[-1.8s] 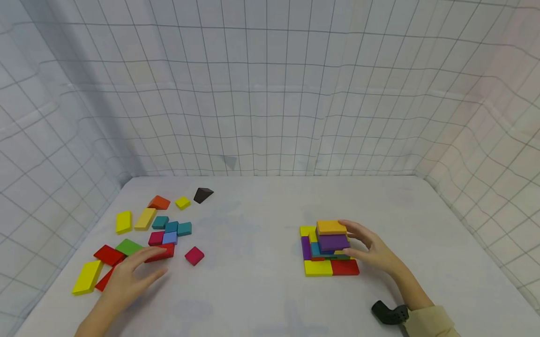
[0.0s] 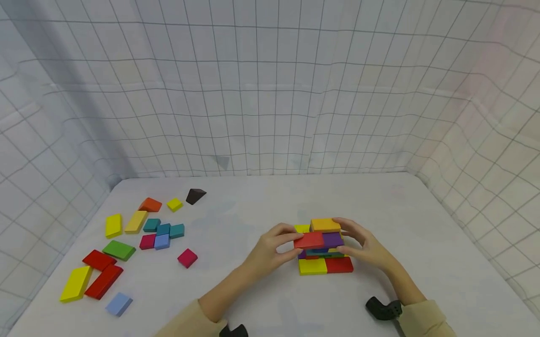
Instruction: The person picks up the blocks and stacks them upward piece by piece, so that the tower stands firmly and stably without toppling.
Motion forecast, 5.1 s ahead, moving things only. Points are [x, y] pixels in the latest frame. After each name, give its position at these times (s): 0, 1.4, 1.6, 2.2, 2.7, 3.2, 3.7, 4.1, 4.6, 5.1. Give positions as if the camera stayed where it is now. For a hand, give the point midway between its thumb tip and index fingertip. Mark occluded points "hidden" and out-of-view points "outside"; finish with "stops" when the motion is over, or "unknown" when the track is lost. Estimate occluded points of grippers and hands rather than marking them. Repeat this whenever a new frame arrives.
red rectangular block: [309, 241] [329, 238] stops
red rectangular block: [104, 282] [104, 282] [104, 282] [104, 282] [101, 282] [104, 281] [202, 228] [296, 219] [326, 221] [327, 222]
left hand: [292, 245] [314, 240] [309, 236] [167, 231] [105, 274] [104, 280] [197, 231] [288, 223] [318, 224] [319, 225]

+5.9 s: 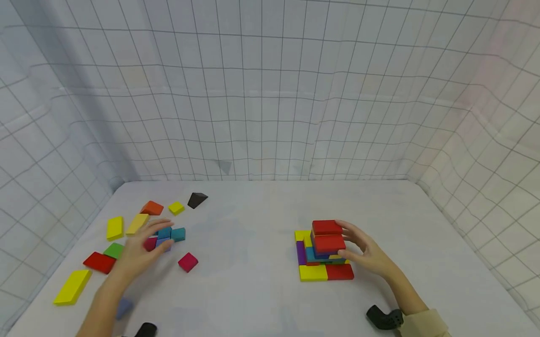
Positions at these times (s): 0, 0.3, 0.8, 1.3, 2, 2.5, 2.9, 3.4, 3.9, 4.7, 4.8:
long yellow rectangular block: [73, 287] [73, 287] [71, 288] [72, 282] [251, 227] [323, 243] [326, 239] [330, 239] stops
left hand: [167, 233] [107, 253] [71, 280] [65, 279] [240, 230] [313, 247] [318, 243] [321, 243] [316, 238] stops

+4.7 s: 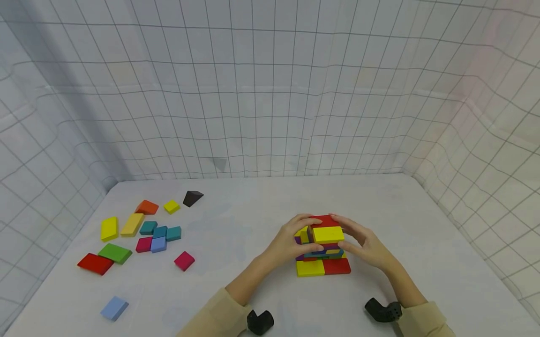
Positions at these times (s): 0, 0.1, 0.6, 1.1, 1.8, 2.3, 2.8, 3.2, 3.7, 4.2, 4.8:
red rectangular block: [95, 263] [95, 263] [95, 263] [95, 263] [96, 263] [94, 271] [161, 229] [257, 215] [313, 216] [323, 219] [325, 219]
left hand: [313, 235] [313, 234] [313, 235] [239, 216] [93, 258] [83, 268] [151, 231] [246, 218] [304, 218] [313, 219] [313, 218]

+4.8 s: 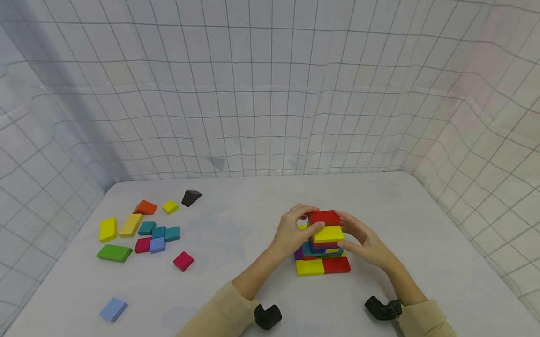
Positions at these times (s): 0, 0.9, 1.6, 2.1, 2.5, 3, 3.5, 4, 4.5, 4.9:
green rectangular block: [115, 253] [115, 253] [113, 254] [128, 242] [220, 215] [310, 230] [324, 231] stops
left hand: [313, 217] [157, 226] [110, 249] [119, 242] [209, 217] [300, 234] [314, 234] [318, 233] [314, 227] [315, 227]

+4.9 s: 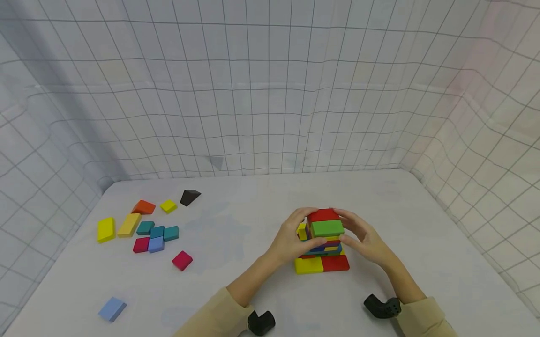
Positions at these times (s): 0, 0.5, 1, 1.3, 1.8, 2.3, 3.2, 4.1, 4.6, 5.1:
magenta square block: [182, 260] [182, 260] [182, 260] [182, 260] [182, 259] [185, 262] [275, 213] [317, 212] stops
left hand: [314, 225] [304, 224] [200, 246] [178, 261] [178, 258] [179, 261] [268, 214] [311, 211] [301, 209] [182, 242]

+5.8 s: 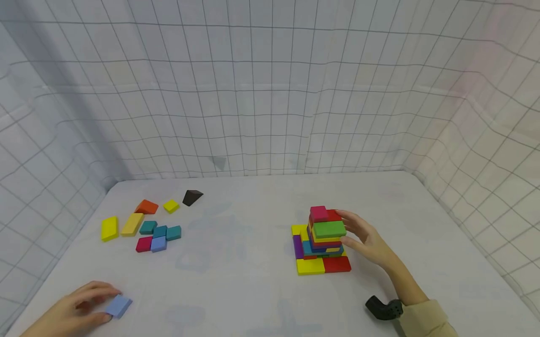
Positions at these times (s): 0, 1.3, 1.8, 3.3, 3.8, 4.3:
light blue square block: [118, 306] [172, 270] [252, 222] [335, 211] stops
left hand: [111, 302] [168, 267] [244, 223] [327, 211] [320, 212] [321, 214]

